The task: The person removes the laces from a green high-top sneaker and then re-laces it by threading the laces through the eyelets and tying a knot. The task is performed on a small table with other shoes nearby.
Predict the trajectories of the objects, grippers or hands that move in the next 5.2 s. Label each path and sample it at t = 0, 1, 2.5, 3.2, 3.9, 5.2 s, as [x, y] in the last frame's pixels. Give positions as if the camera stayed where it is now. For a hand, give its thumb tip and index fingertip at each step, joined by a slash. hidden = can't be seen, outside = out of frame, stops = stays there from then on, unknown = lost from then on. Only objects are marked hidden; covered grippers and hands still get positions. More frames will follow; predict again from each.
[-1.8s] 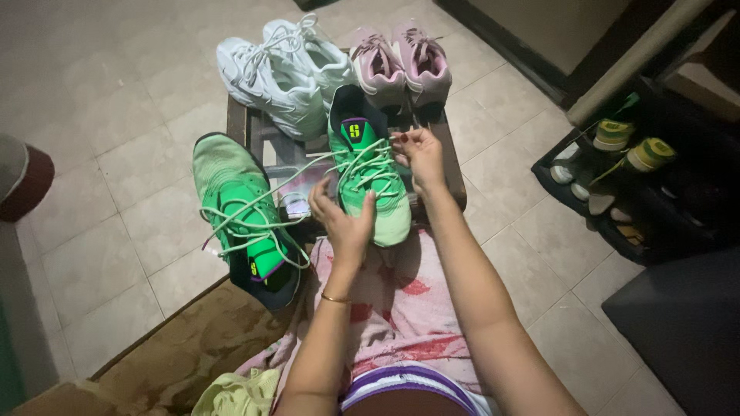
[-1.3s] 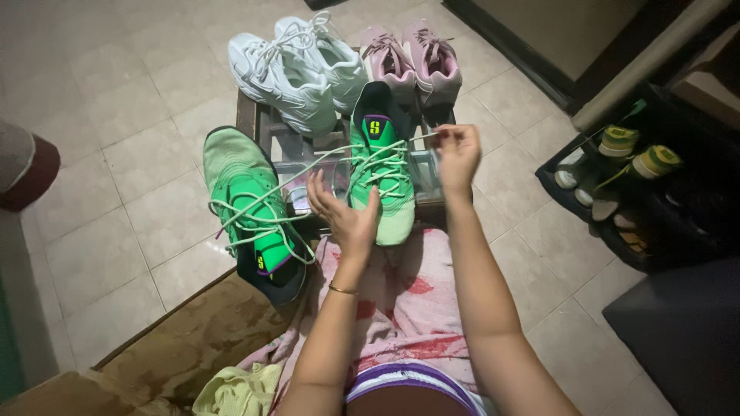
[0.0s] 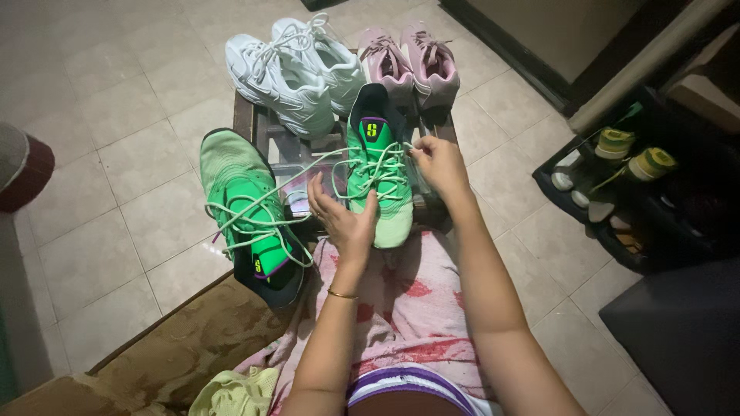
left hand: [374, 193]/[319, 175] [372, 193]/[322, 174] [346, 155]/[328, 138] [405, 217]/[340, 172] [395, 222]/[340, 177] [359, 138]/[327, 139]
right hand: [413, 150]/[416, 148] [549, 145]/[550, 153] [425, 152]/[427, 139] [371, 124]/[376, 118] [385, 102]/[386, 107] [361, 121]/[360, 116]

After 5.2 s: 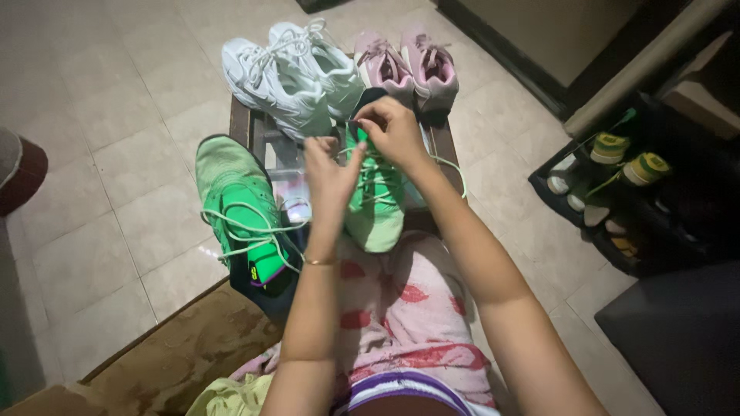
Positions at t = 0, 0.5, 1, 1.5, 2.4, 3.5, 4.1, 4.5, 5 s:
light green shoelace: [375, 177] [370, 176] [371, 177] [368, 177] [367, 141] [357, 145] stops
left hand: [359, 140]/[327, 140] [345, 141]/[324, 142] [350, 141]/[326, 140] [341, 134]/[315, 138] [229, 144]/[213, 168] [175, 202]/[149, 195] [345, 165]/[324, 154] [344, 163]/[335, 155] [334, 174]/[341, 171]
right hand: [361, 123]/[360, 118] [363, 127]/[364, 124] [360, 130]/[360, 127] [357, 129]/[354, 124] [351, 195]/[353, 157] stops

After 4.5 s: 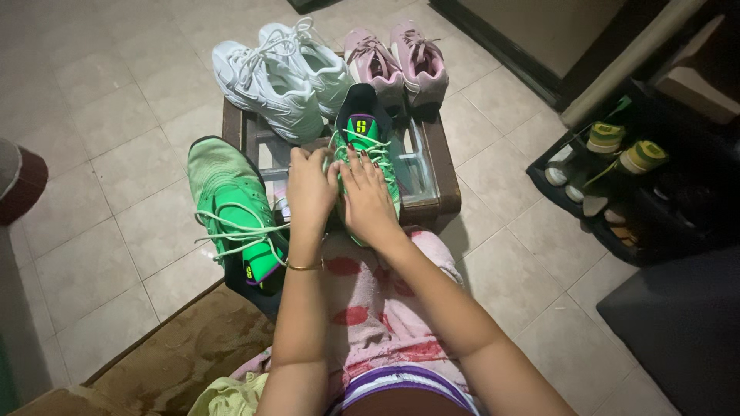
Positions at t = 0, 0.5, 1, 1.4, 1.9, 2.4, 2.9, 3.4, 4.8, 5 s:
light green shoelace: [356, 147] [355, 146] [355, 142] [369, 167] [375, 170] [380, 171] [371, 171] stops
left hand: [337, 164]/[328, 156] [328, 175]/[334, 172] [293, 212]/[308, 200] [337, 153]/[358, 126] [370, 129]/[373, 124] [376, 125]/[380, 113] [376, 123]/[381, 109] [380, 125]/[379, 114] [379, 126]/[368, 103] [382, 124]/[370, 103]
right hand: [346, 196]/[343, 161] [345, 196]/[345, 159] [341, 196]/[342, 159] [405, 146]/[405, 132] [389, 136]/[387, 123] [390, 143]/[389, 125] [391, 144]/[390, 127] [396, 143]/[393, 130] [393, 148]/[386, 124] [394, 139]/[390, 123]

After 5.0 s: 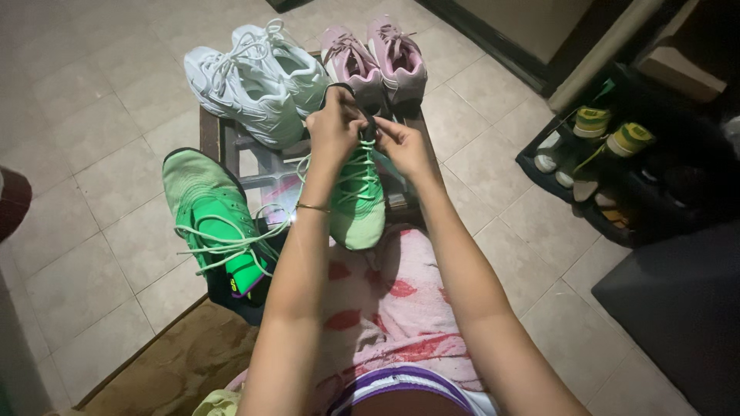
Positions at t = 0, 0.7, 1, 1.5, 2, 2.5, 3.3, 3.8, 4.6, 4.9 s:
light green shoelace: [358, 171] [359, 158] [359, 157] [349, 160] [341, 154] [354, 162] [348, 152] [351, 156] stops
left hand: [362, 120]/[348, 99] [329, 84]/[341, 90] [329, 82]/[338, 84] [320, 158]/[310, 143] [373, 201]/[371, 191] [314, 124]/[347, 154] [254, 119]/[269, 122] [269, 129]/[267, 126] [328, 145]/[322, 149] [337, 125]/[344, 136]
right hand: [376, 135]/[371, 119] [475, 124]/[479, 122] [501, 134]/[499, 135] [401, 136]/[408, 136] [351, 180]/[339, 158] [370, 175]/[363, 148] [379, 155]/[374, 144] [436, 139]/[417, 119] [386, 136]/[387, 142] [380, 117]/[373, 116]

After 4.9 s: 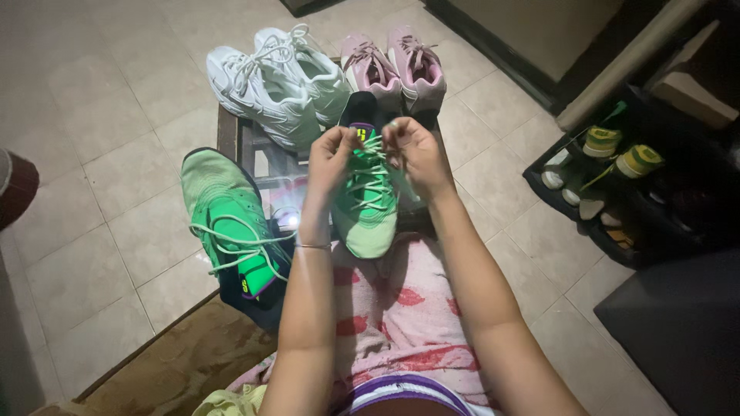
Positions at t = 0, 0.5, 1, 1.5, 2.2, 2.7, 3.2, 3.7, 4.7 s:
light green shoelace: [369, 162] [366, 154] [368, 157] [368, 161] [364, 158] [363, 158] [361, 155] [362, 157] [88, 147]
left hand: [353, 132]/[359, 144] [355, 140]/[346, 123] [356, 141]/[348, 118] [354, 140]/[355, 124] [356, 127]/[359, 128] [358, 131]/[355, 132] [319, 120]/[333, 123] [304, 124]/[318, 132] [313, 301]/[297, 292]
right hand: [398, 127]/[390, 125] [369, 129]/[362, 119] [368, 125]/[363, 114] [370, 141]/[370, 139] [368, 136]/[369, 128] [363, 140]/[363, 130] [374, 157]/[382, 149] [378, 162]/[385, 153] [406, 139]/[374, 128]

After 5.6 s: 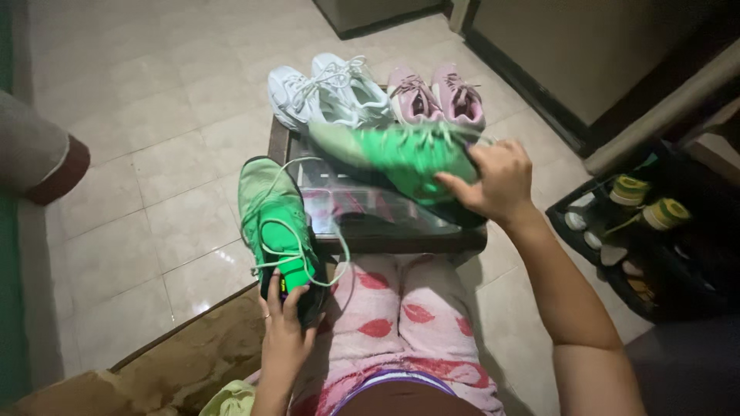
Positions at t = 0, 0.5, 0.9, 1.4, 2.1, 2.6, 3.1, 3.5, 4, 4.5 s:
green high-top sneaker: [405, 165] [285, 132] [245, 134] [276, 147] [287, 151] stops
green high-top sneaker: [281, 237] [279, 239] [277, 264] [273, 269] [272, 268] [272, 260] [303, 244] [313, 243] [327, 244] [376, 225]
light green shoelace: [283, 237] [283, 237] [283, 237] [283, 237] [250, 270] [262, 264] [319, 245] [311, 259] [344, 256] [390, 218]
left hand: [320, 316]/[302, 284] [308, 322]/[298, 285] [305, 352]/[296, 312] [305, 356]/[294, 315] [300, 359]/[293, 329] [317, 329]/[317, 326] [378, 241]/[364, 219] [386, 235]/[378, 205] [308, 296]/[277, 262] [367, 280]/[367, 267]
right hand: [437, 179]/[466, 159] [296, 146]/[329, 133] [252, 159]/[270, 143] [285, 177]/[296, 164] [261, 245]/[257, 225] [295, 249]/[297, 241] [398, 260]/[387, 231] [375, 237]/[389, 216] [377, 233]/[393, 214] [397, 230]/[404, 209]

